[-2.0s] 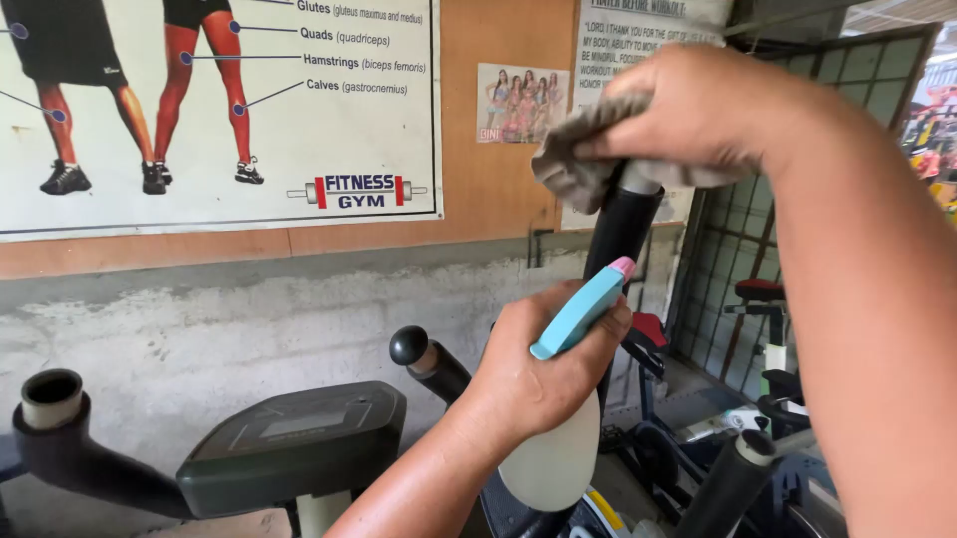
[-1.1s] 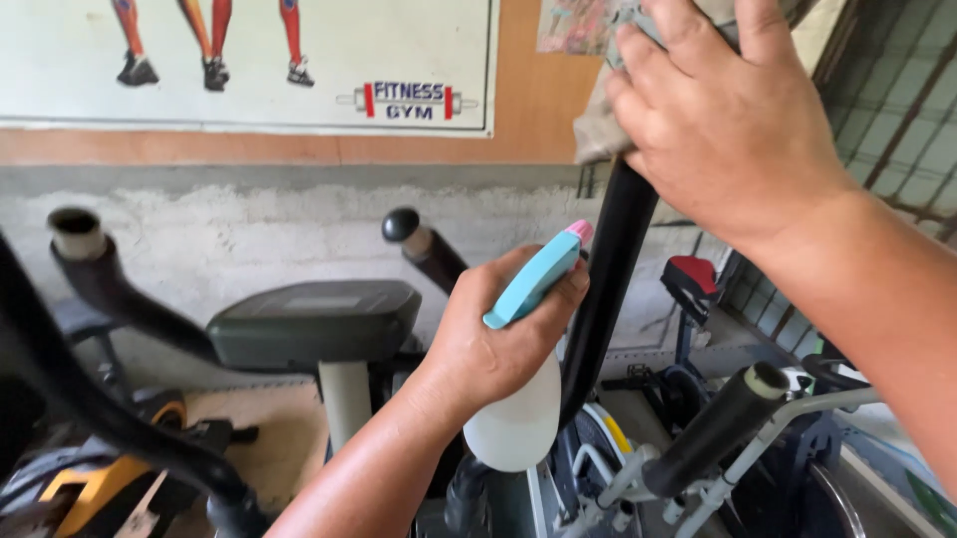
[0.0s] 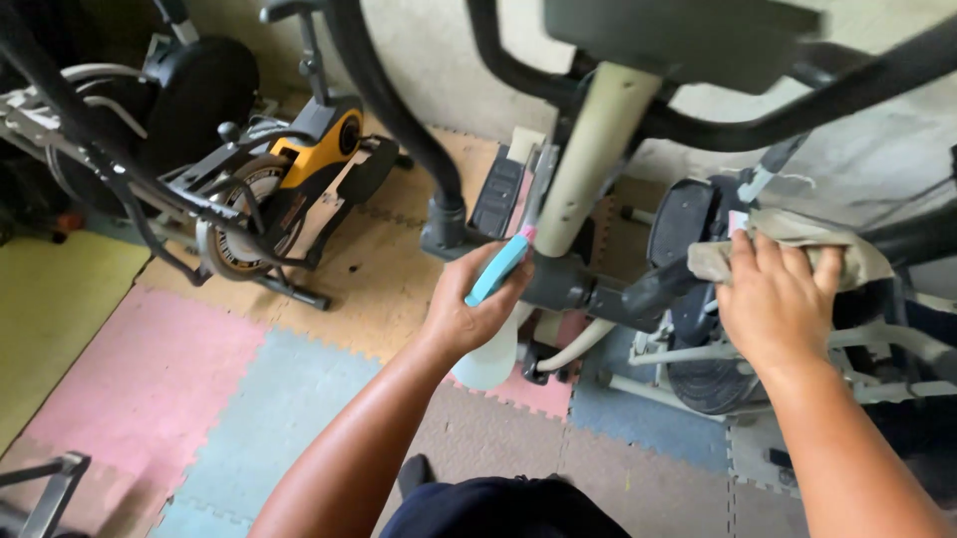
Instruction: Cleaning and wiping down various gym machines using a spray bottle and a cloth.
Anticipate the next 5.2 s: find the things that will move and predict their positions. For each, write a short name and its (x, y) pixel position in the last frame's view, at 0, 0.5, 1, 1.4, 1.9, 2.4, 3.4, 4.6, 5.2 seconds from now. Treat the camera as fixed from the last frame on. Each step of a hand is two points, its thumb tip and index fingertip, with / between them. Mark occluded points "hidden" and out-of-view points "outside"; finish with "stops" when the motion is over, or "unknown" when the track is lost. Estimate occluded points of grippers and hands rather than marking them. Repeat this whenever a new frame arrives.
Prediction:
white spray bottle with blue and pink trigger head: (490, 321) (421, 363) (415, 368) (400, 364) (360, 332) (346, 330) (416, 374) (407, 368) (407, 367)
gray cleaning cloth: (792, 248) (540, 368) (477, 294) (467, 303) (472, 310) (480, 330) (509, 382) (478, 351) (478, 361)
left hand: (529, 270)/(526, 258) (447, 336)/(444, 320) (442, 344)/(438, 331) (425, 339)/(425, 326) (390, 320)/(396, 309) (376, 319)/(385, 312) (435, 376)/(444, 365) (425, 367)/(431, 360) (425, 366)/(430, 359)
right hand: (723, 287)/(739, 239) (575, 348)/(572, 351) (471, 295)/(481, 278) (481, 292)/(487, 287) (472, 295)/(497, 297) (482, 319)/(506, 323) (504, 375)/(512, 377) (474, 368)/(487, 341) (472, 363)/(487, 362)

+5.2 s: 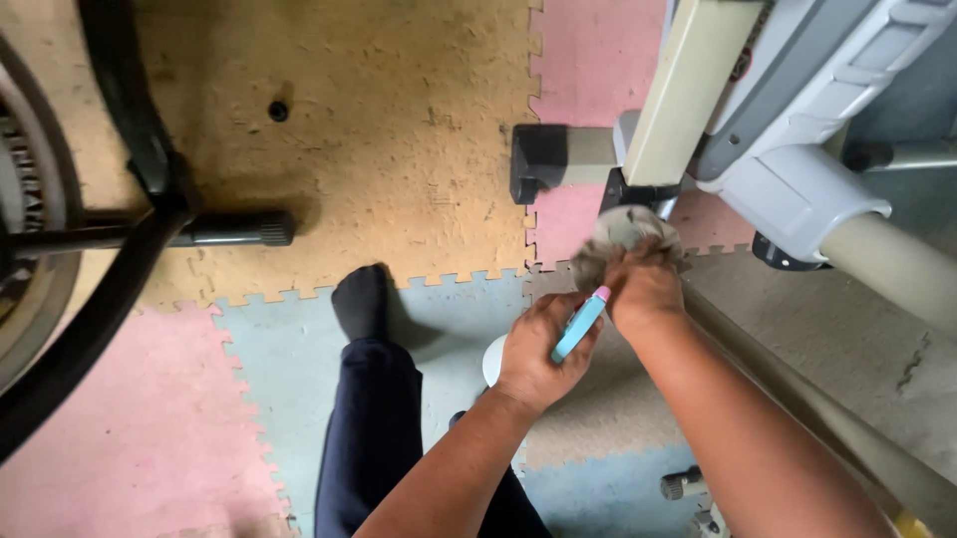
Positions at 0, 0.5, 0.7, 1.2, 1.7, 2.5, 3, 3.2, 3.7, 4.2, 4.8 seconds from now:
white spray bottle with blue and pink trigger head: (538, 347) (484, 349) (459, 320) (451, 288) (368, 268) (344, 250) (313, 263) (318, 313) (338, 387) outside outside
gray cleaning cloth: (628, 244) (539, 241) (534, 208) (557, 179) (430, 178) (95, 76) (107, 100) (167, 226) (195, 260) (396, 393) (853, 506)
small black handlebar end cap: (278, 111) (278, 111) (278, 111) (278, 111) (278, 111) (233, 179) (185, 186) (165, 212) (72, 331) hidden hidden
left hand: (593, 328)/(589, 302) (530, 320)/(521, 296) (495, 290)/(483, 270) (478, 262)/(470, 245) (351, 222)/(329, 207) (295, 199)/(283, 199) (290, 220)/(279, 205) (295, 272)/(278, 259) (323, 354)/(298, 340) (371, 472)/(343, 430) outside
right hand: (617, 254)/(650, 238) (537, 255)/(543, 222) (534, 223)/(547, 194) (545, 200)/(561, 180) (442, 192)/(437, 164) (169, 86)/(97, 58) (174, 123)/(122, 92) (218, 256)/(170, 249) (258, 284)/(207, 280) (439, 376)/(408, 362) (905, 537)/(841, 470)

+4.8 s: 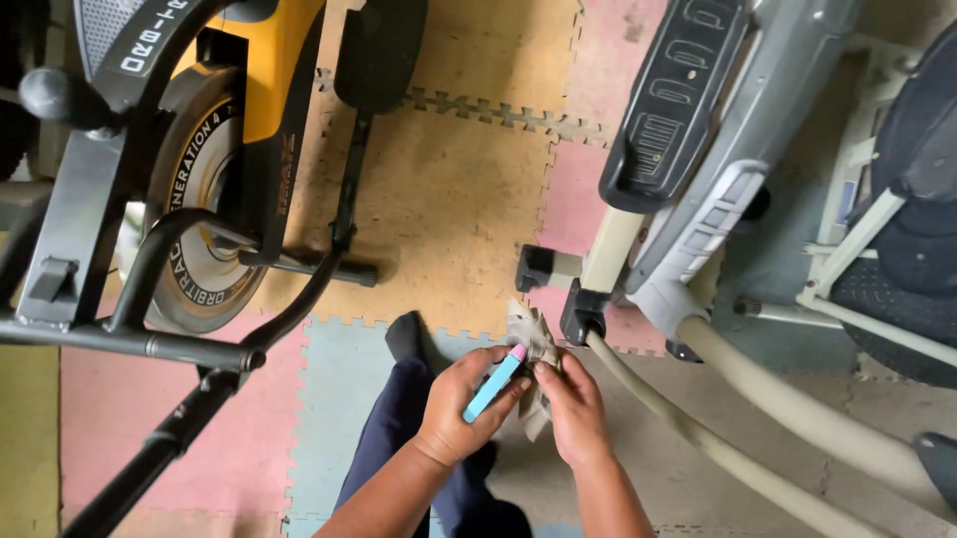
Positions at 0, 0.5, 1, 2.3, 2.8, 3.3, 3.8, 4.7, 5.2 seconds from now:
white spray bottle with blue and pink trigger head: (487, 392) outside outside hidden hidden hidden hidden hidden hidden
gray cleaning cloth: (532, 359) (763, 532) outside hidden hidden hidden hidden hidden hidden
left hand: (525, 385)/(514, 351) outside/(730, 533) unknown
right hand: (541, 367)/(535, 350) outside/(782, 516) outside unknown

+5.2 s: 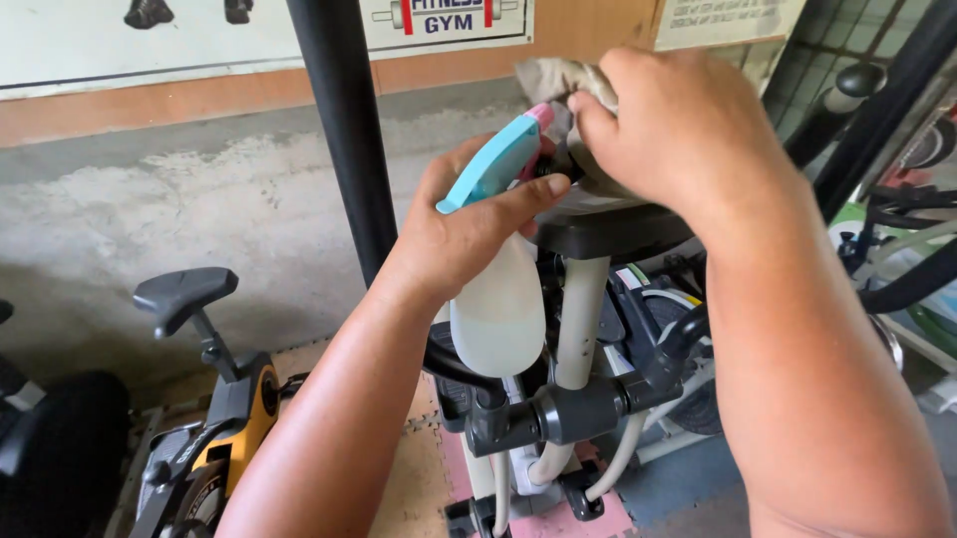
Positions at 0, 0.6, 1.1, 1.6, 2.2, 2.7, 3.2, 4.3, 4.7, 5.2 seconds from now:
white spray bottle with blue and pink trigger head: (495, 262) (540, 290) (550, 308) (535, 271) (536, 274) (538, 267) (553, 294) (504, 198) (537, 190) (495, 237)
gray cleaning cloth: (583, 112) (666, 149) (672, 137) (671, 128) (667, 251) (776, 136) (676, 207) (699, 152) (697, 160) (742, 173)
small black handlebar end cap: (556, 164) (592, 187) (623, 206) (623, 197) (622, 185) (619, 178) (638, 196) (640, 106) (641, 113) (641, 120)
left hand: (561, 181)/(524, 148) (603, 202)/(604, 188) (611, 209)/(608, 203) (597, 203)/(597, 161) (608, 202)/(608, 168) (612, 196)/(599, 163) (619, 208)/(628, 175) (611, 89)/(576, 80) (674, 87)/(613, 71) (595, 154)/(551, 110)
right hand: (585, 103)/(620, 98) (660, 211)/(684, 153) (681, 150)/(665, 127) (644, 161)/(652, 120) (790, 198)/(694, 200) (802, 177)/(777, 125) (707, 213)/(717, 170) (652, 135)/(639, 84) (652, 147)/(650, 104) (685, 143)/(651, 80)

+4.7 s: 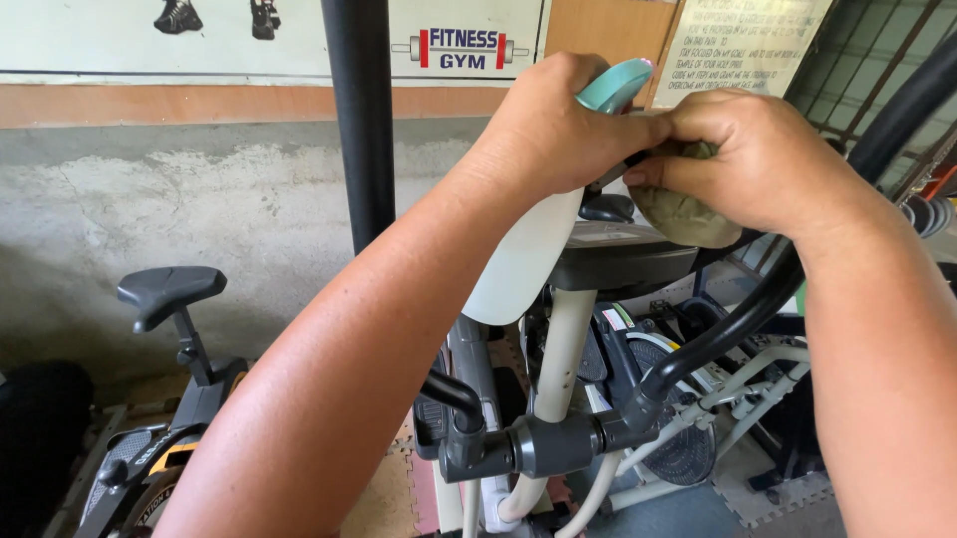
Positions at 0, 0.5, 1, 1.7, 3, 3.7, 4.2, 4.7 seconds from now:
white spray bottle with blue and pink trigger head: (535, 217) (493, 257) (503, 267) (483, 321) (402, 373) (399, 378) (420, 375) (494, 370)
gray cleaning cloth: (685, 202) (723, 216) (702, 222) (669, 112) (615, 226) (590, 219) (532, 327) (612, 321)
small black handlebar end cap: (634, 155) (634, 162) (638, 160) hidden hidden hidden (689, 136) (689, 136)
left hand: (664, 135)/(611, 116) (590, 188)/(553, 146) (600, 214)/(570, 176) (539, 245)/(527, 224) (443, 317)/(450, 304) (438, 327)/(447, 317) (460, 317)/(462, 301) (509, 310)/(510, 297)
right hand: (644, 187)/(644, 149) (673, 185)/(644, 127) (635, 183)/(645, 151) (653, 155)/(722, 83) (525, 252)/(524, 202) (529, 231)/(528, 184) (486, 332)/(488, 300) (615, 316)/(618, 285)

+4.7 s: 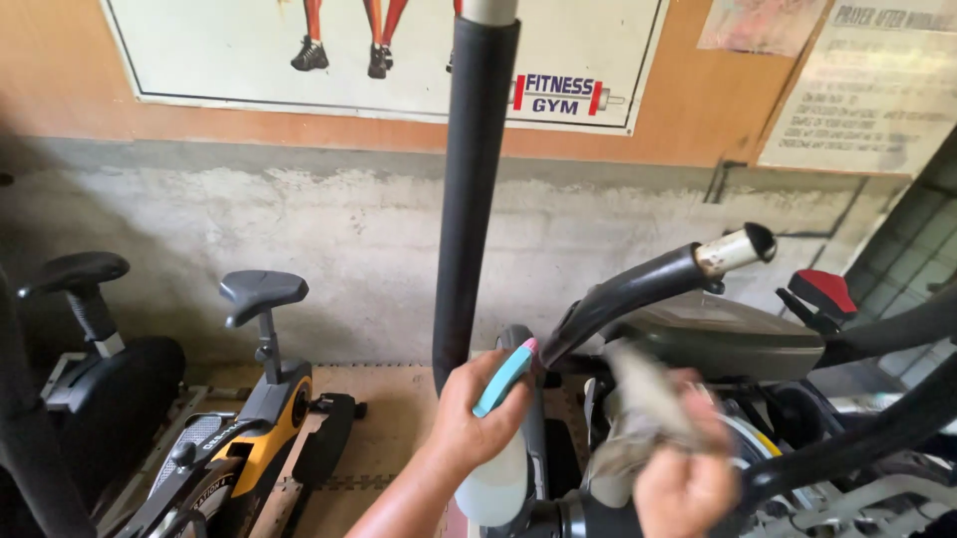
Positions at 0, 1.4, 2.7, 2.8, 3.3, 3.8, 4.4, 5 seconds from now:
white spray bottle with blue and pink trigger head: (496, 448) (521, 472) (479, 441) (475, 439) (455, 439) (454, 439) (463, 435) (485, 442)
gray cleaning cloth: (640, 418) (575, 355) (570, 351) (560, 332) (570, 348) (568, 352) (553, 336) (581, 389)
left hand: (523, 384)/(529, 368) (539, 406)/(542, 396) (516, 392)/(536, 369) (516, 393)/(527, 389) (494, 391)/(502, 392) (494, 392)/(501, 395) (500, 385)/(508, 387) (520, 394)/(528, 393)
right hand: (645, 413)/(653, 378) (535, 393)/(550, 353) (537, 378)/(547, 349) (540, 382)/(562, 346) (549, 391)/(559, 373) (543, 397)/(556, 369) (544, 384)/(553, 360) (574, 389)/(578, 353)

